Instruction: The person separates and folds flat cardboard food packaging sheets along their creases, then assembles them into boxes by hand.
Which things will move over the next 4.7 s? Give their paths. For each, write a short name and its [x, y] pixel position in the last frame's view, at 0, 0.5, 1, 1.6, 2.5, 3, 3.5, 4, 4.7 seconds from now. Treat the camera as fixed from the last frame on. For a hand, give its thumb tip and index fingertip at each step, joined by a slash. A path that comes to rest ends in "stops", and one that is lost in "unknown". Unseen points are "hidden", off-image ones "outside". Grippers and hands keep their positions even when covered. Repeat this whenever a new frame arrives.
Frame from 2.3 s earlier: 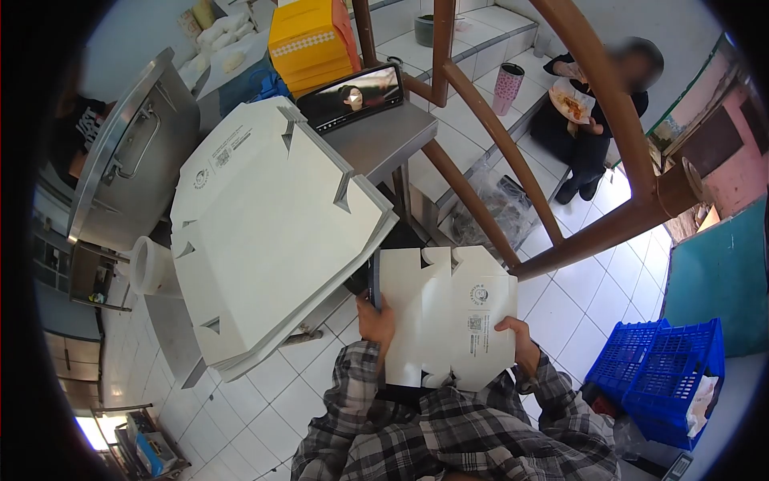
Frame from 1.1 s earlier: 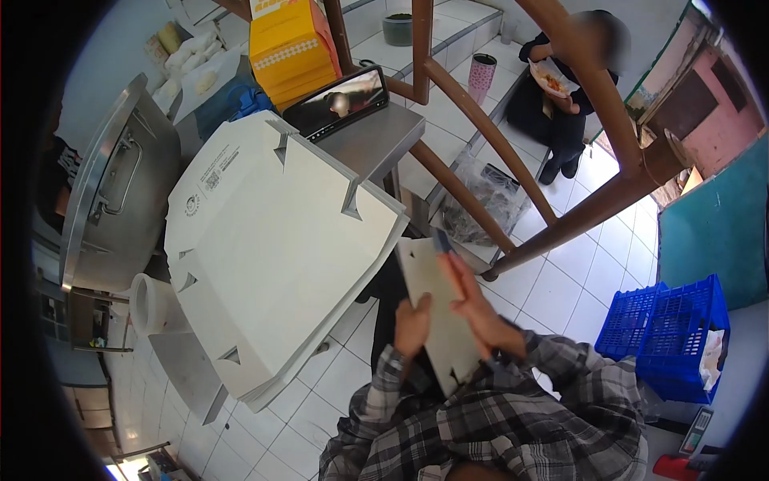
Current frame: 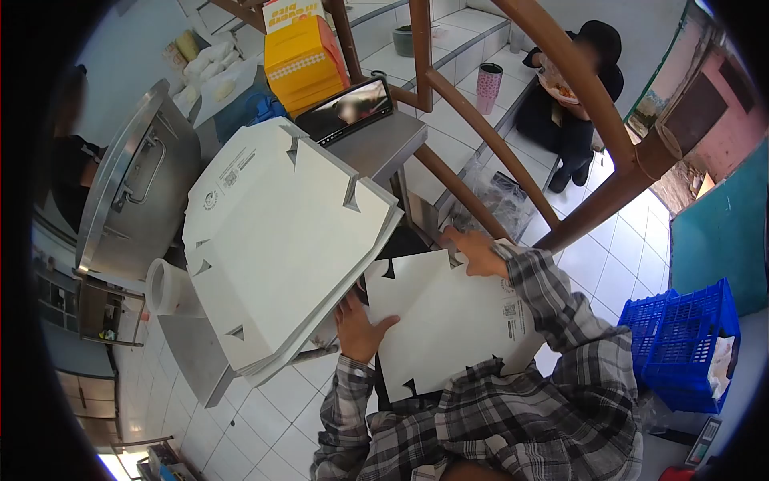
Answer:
thin bunch of white cardboard box blanks: [447, 319] [453, 317] [451, 325] [446, 318] [457, 324] [465, 267] [482, 262] [425, 305] [432, 332]
left hand: [383, 313]/[349, 281] [424, 280]/[422, 258] [437, 321]/[429, 291] [375, 284]/[379, 251] [414, 329]/[398, 307] [355, 310]/[384, 292] [433, 229]/[427, 220] [408, 269]/[412, 242] [432, 295]/[435, 273]
right hand: [470, 267]/[445, 237] [478, 261]/[453, 236] [470, 315]/[462, 284] [462, 268]/[447, 248] [478, 284]/[468, 263] [521, 242]/[521, 205] [544, 263]/[551, 245] [486, 363]/[479, 327] [478, 283]/[454, 257]

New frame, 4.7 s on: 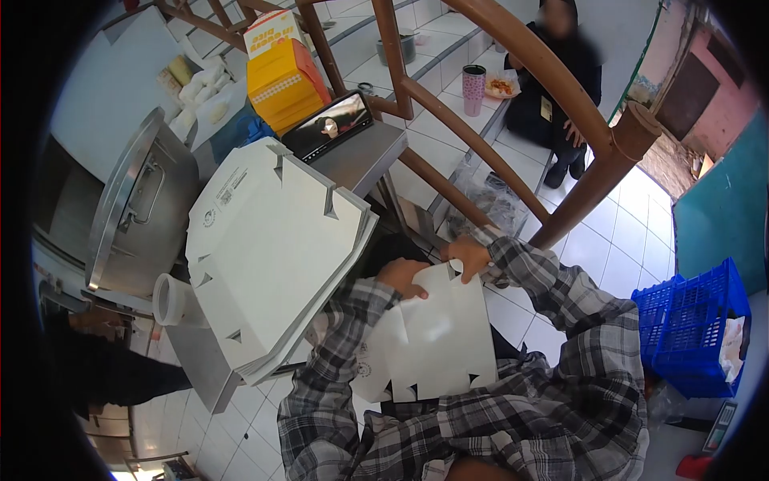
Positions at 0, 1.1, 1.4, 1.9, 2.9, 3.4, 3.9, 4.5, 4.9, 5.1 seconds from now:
thin bunch of white cardboard box blanks: [427, 333] [427, 342] [442, 319] [441, 327] [448, 327] [525, 288] [232, 246] [245, 263] [252, 249] [246, 250]
left hand: [424, 296]/[427, 275] [452, 319]/[431, 277] [402, 292]/[401, 251] [411, 291]/[401, 282] [415, 302]/[423, 291] [290, 453]/[260, 424] [212, 390]/[201, 345] [212, 378]/[206, 344] [216, 357]/[214, 331] [212, 367]/[205, 334]
right hand: [469, 282]/[445, 258] [473, 299]/[457, 276] [480, 256]/[458, 239] [484, 263]/[471, 250] [498, 309]/[488, 294] [640, 308]/[629, 263] [280, 253]/[281, 216] [396, 230]/[395, 229] [311, 219]/[303, 167] [323, 228]/[289, 170]

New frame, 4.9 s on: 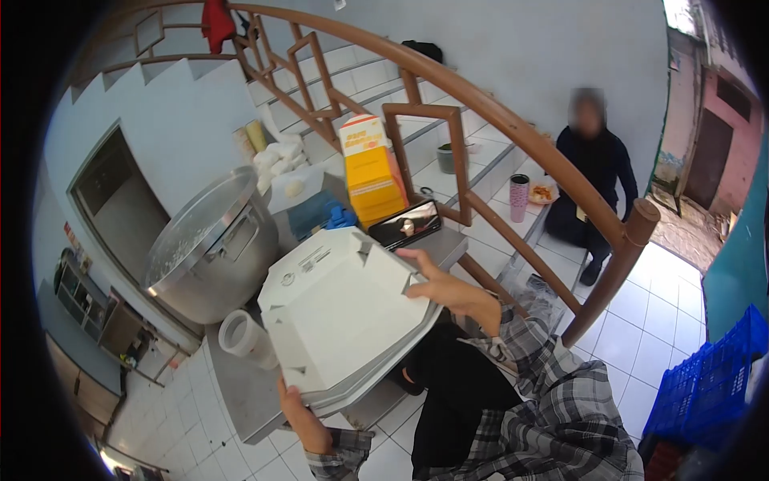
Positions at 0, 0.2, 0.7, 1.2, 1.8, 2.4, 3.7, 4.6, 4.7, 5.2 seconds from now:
thin bunch of white cardboard box blanks: [346, 308] [343, 308] [339, 282] [344, 293] [533, 375] [471, 394] hidden hidden hidden hidden
stack of large white cardboard box blanks: [351, 325] [347, 323] [344, 292] [344, 301] [533, 381] [472, 391] [492, 386] stops
left hand: [286, 387]/[286, 368] [281, 394]/[277, 368] [303, 400]/[283, 370] [320, 422]/[300, 368] [514, 421]/[504, 410] [469, 466]/[470, 466] [506, 399]/[504, 398] [500, 428]/[502, 414] [484, 438]/[487, 418] [491, 415]/[486, 416]
right hand: [401, 293]/[395, 254] [411, 301]/[389, 254] [442, 292]/[425, 246] [466, 296]/[456, 251] [614, 349]/[603, 332] [530, 334]/[492, 338] [556, 406]/[554, 393] [519, 407]/[513, 390] [519, 407]/[516, 389] [513, 416]/[508, 398]

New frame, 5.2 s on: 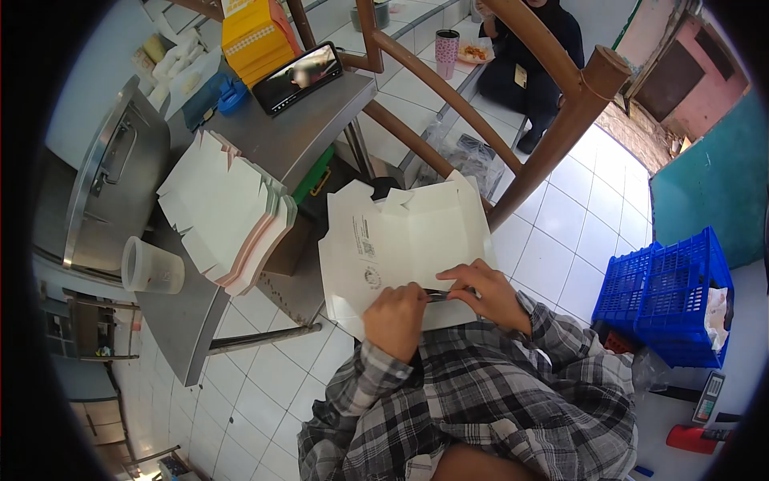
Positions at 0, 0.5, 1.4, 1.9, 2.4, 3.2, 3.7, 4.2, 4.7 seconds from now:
white cardboard food box: [408, 250] [409, 252] [416, 197] [416, 197] [416, 197] [416, 197] [406, 215] [408, 219] [392, 211]
white cardboard food box: hidden hidden [414, 274] [414, 270] [406, 278] [406, 278] [411, 257] [409, 240] [394, 224]
white cardboard food box: hidden hidden hidden hidden hidden hidden [350, 288] [350, 288] [415, 282]
left hand: [424, 298]/[417, 300] [466, 356]/[465, 342] [446, 300]/[440, 296] [443, 291]/[444, 289] [420, 326]/[416, 300] [411, 312]/[412, 308] [445, 333]/[442, 313] [438, 331]/[440, 316] [436, 296]/[433, 295]
right hand: [452, 299]/[442, 275] [474, 304]/[441, 291] [502, 317]/[491, 275] [468, 296]/[460, 276] [467, 289]/[466, 259] [454, 302]/[447, 276] [447, 293]/[417, 264] [439, 277]/[418, 256] [499, 298]/[494, 269]

